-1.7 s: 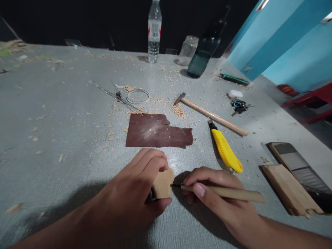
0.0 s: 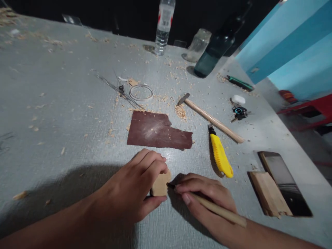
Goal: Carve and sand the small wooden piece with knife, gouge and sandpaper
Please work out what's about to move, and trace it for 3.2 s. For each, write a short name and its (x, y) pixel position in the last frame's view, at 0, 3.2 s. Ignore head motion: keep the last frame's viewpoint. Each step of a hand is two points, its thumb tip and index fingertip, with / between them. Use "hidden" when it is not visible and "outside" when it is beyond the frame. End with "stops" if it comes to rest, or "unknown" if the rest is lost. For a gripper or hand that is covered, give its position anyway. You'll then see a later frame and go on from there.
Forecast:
wooden-handled carving gouge: (206, 203) (183, 194)
right hand: (184, 195)/(177, 192) outside

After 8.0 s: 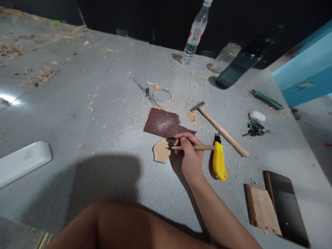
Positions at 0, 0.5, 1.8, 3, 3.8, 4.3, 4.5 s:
right hand: (180, 137)/(175, 138) (181, 139)/(177, 139) (179, 147)/(175, 151) (179, 145)/(175, 147) (180, 145)/(175, 147) (181, 145)/(177, 146) (181, 147)/(178, 152)

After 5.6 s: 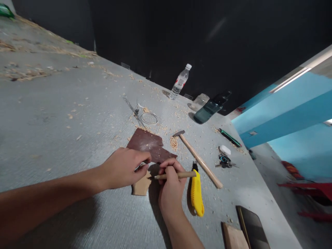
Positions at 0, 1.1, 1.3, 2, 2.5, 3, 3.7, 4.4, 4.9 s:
left hand: (145, 165)/(146, 165) (148, 165)/(140, 169) (148, 165)/(141, 169) (150, 166)/(143, 170) (151, 169)/(146, 173) (150, 167)/(144, 171) stops
right hand: (164, 167)/(162, 169) (165, 168)/(164, 173) (165, 167)/(164, 171) (166, 167)/(165, 170) (164, 166)/(159, 168) (164, 168)/(160, 171) (155, 166)/(152, 167) (156, 170)/(151, 171) (157, 170)/(152, 175)

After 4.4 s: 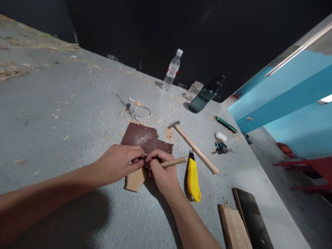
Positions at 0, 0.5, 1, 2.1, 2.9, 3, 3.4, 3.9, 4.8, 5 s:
wooden-handled carving gouge: (165, 164) (165, 164) (167, 162) (167, 162) (277, 227) (256, 218) (172, 182) (175, 181) (169, 174) (169, 173)
right hand: (151, 162)/(146, 165) (151, 163)/(146, 168) (152, 164)/(148, 168) (153, 163)/(149, 167) (264, 226)/(252, 206) unknown

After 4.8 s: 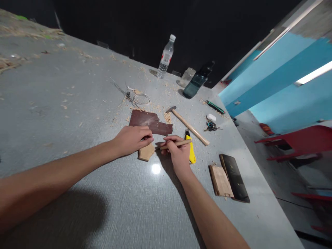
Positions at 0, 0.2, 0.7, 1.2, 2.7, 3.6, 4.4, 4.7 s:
right hand: (165, 139)/(165, 139) (166, 137)/(165, 137) (163, 140)/(164, 141) (162, 141)/(161, 140) (166, 140)/(164, 140) (165, 146)/(162, 147) (163, 147)/(158, 149) (165, 146)/(161, 148)

